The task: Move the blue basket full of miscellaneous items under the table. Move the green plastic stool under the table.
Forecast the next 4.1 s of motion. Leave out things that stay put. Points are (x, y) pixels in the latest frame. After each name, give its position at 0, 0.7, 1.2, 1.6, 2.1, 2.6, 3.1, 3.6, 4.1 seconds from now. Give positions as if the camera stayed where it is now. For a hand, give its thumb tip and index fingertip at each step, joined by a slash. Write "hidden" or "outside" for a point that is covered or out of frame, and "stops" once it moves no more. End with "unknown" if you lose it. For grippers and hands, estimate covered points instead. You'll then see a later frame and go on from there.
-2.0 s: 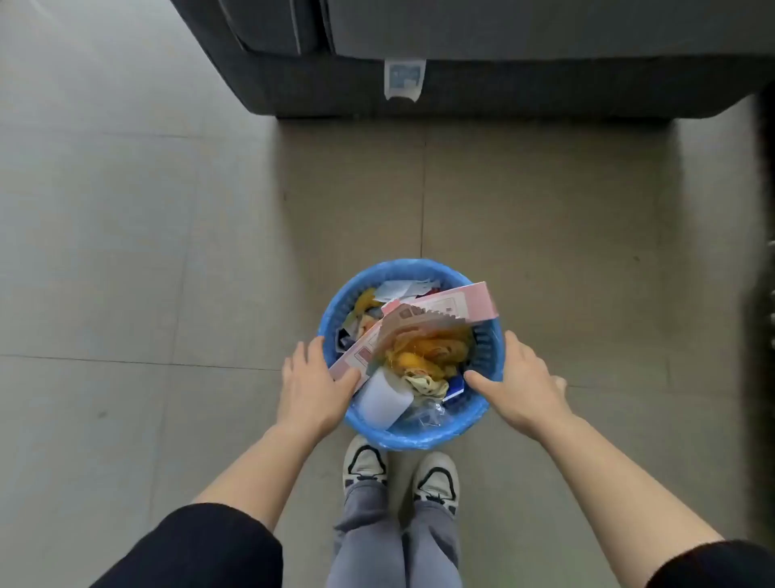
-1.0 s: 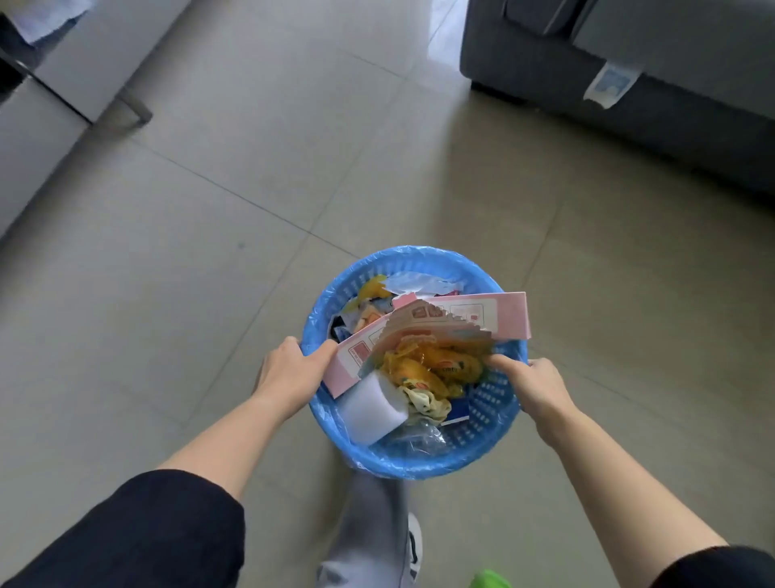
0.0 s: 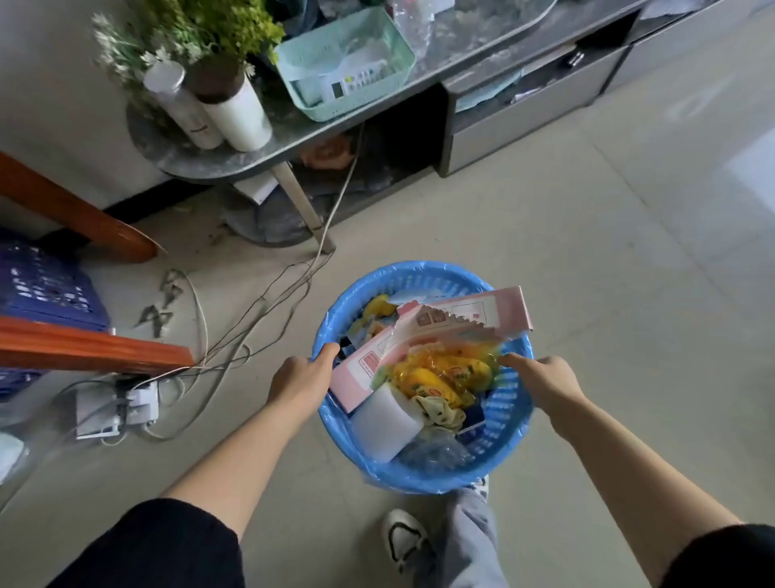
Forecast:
blue basket full of miscellaneous items: (424, 376) (220, 300) (190, 278) (185, 269) stops
left hand: (335, 346)/(327, 380) (123, 256)/(129, 278) (118, 245)/(118, 269) (137, 243)/(114, 243) (204, 302)/(211, 283) outside outside outside outside
right hand: (497, 358)/(525, 376) (235, 259)/(250, 261) (197, 243)/(202, 238) (183, 247)/(211, 233) (235, 337)/(274, 307) outside outside outside outside

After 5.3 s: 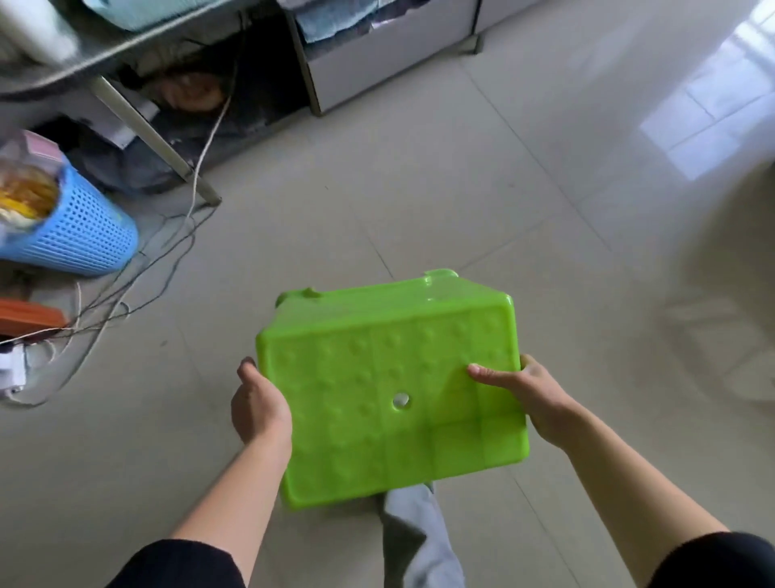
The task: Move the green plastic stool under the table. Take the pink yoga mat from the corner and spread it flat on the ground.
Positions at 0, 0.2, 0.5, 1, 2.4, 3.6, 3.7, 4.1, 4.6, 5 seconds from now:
green plastic stool: (395, 390) (347, 280) (289, 171) (265, 131) outside hidden hidden hidden hidden hidden
left hand: (234, 362)/(266, 378) (189, 269)/(220, 291) (155, 174)/(181, 202) (179, 148)/(203, 175) outside outside outside outside outside outside
right hand: (468, 373)/(467, 362) (424, 283)/(417, 264) (353, 169)/(358, 152) (314, 117)/(325, 120) outside outside outside outside outside outside

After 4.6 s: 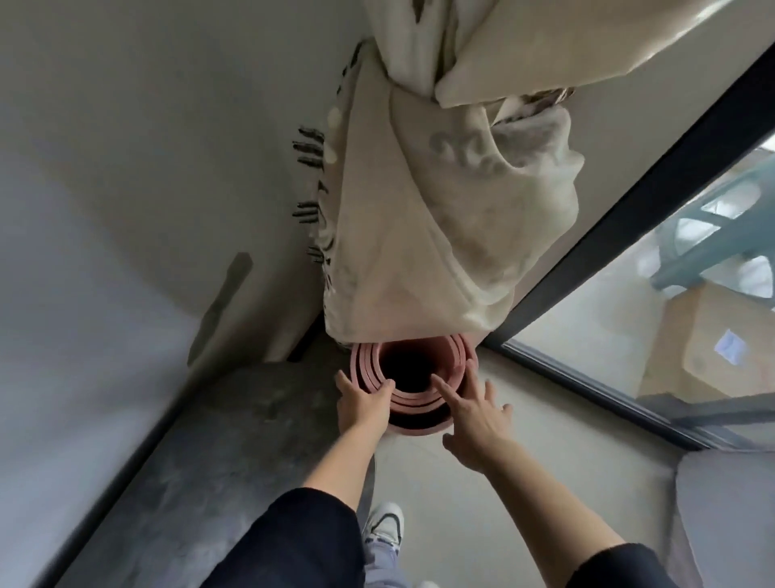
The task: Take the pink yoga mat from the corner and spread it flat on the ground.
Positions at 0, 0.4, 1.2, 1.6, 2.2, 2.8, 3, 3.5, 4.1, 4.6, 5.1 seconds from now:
pink yoga mat: (413, 382) (420, 393) outside outside hidden hidden outside outside outside outside outside
left hand: (388, 378)/(336, 371) (388, 414)/(349, 382) outside unknown
right hand: (451, 429)/(433, 369) (442, 444)/(439, 417) outside unknown

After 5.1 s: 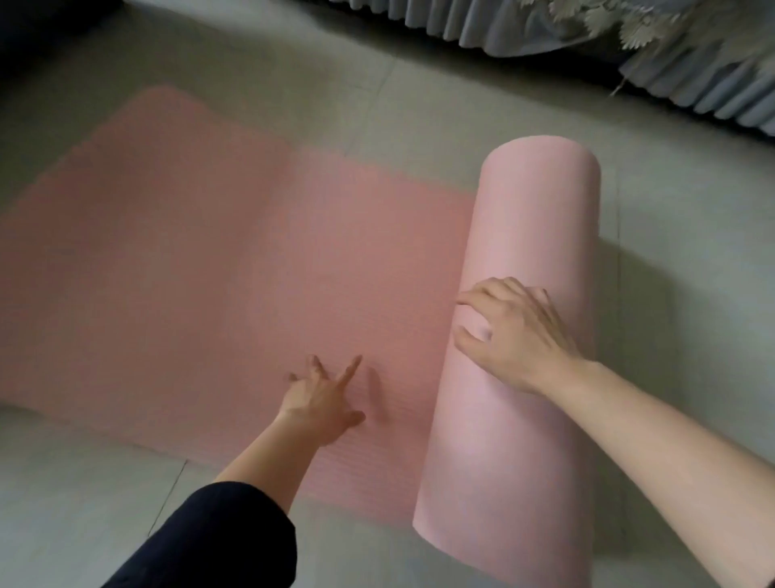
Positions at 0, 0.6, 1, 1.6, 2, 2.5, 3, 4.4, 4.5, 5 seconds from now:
pink yoga mat: (375, 327) (439, 342) (499, 356) (637, 402) (744, 433) outside outside outside (769, 450) (695, 447)
left hand: (366, 411)/(358, 351) (408, 401)/(452, 360) (481, 419)/(466, 378) (664, 439)/(663, 388) outside outside outside outside outside (602, 481)/(549, 448)
right hand: (455, 326)/(456, 308) (571, 395)/(569, 386) (695, 386)/(692, 382) outside outside outside outside outside outside (689, 581)/(683, 492)

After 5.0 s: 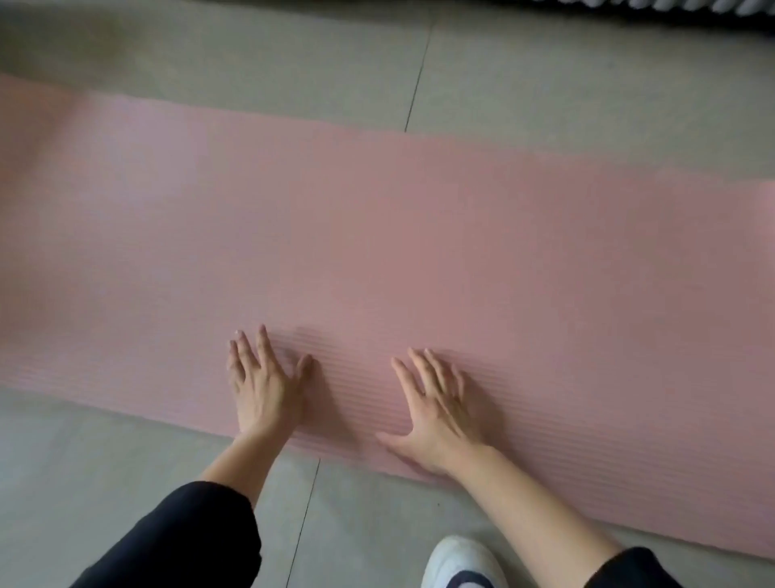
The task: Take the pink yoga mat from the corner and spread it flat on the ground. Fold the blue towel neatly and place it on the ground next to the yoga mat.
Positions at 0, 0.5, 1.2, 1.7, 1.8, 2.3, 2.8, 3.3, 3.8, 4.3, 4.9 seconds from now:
pink yoga mat: (387, 303) (353, 292) (368, 313) outside stops
left hand: (306, 352)/(253, 327) (211, 374)/(136, 415) (195, 408)/(138, 435) unknown
right hand: (376, 434)/(394, 355) (355, 450)/(354, 419) (332, 450)/(348, 425) unknown

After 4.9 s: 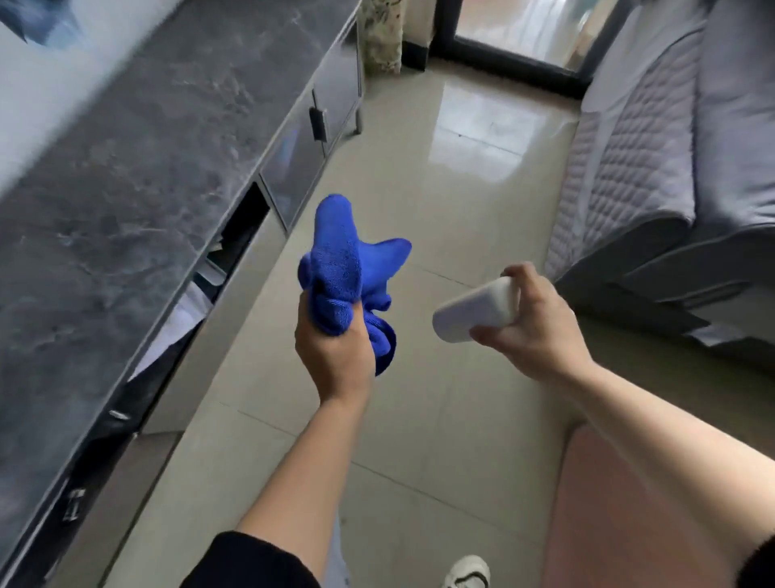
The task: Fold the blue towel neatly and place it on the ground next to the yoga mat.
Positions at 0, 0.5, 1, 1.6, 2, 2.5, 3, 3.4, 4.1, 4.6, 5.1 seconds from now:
blue towel: (349, 281) (510, 399) (527, 407) (664, 448) (728, 519) (698, 521) (659, 502) (675, 501) outside outside outside
white water bottle: (476, 310) (559, 430) (551, 442) (559, 444) stops
left hand: (352, 290)/(343, 296) (509, 406)/(508, 404) (527, 406)/(531, 401) (671, 472)/(699, 447) (750, 517)/outside (668, 457)/(678, 449) (715, 469)/(727, 481) (693, 433)/(685, 435) (761, 522)/outside outside (676, 548)/(686, 550)
right hand: (473, 332)/(500, 280) (560, 445)/(576, 418) (558, 457)/(568, 430) (735, 420)/(691, 426) outside (767, 573)/(762, 576) (650, 529)/(639, 523) (739, 560)/(735, 553) outside outside outside

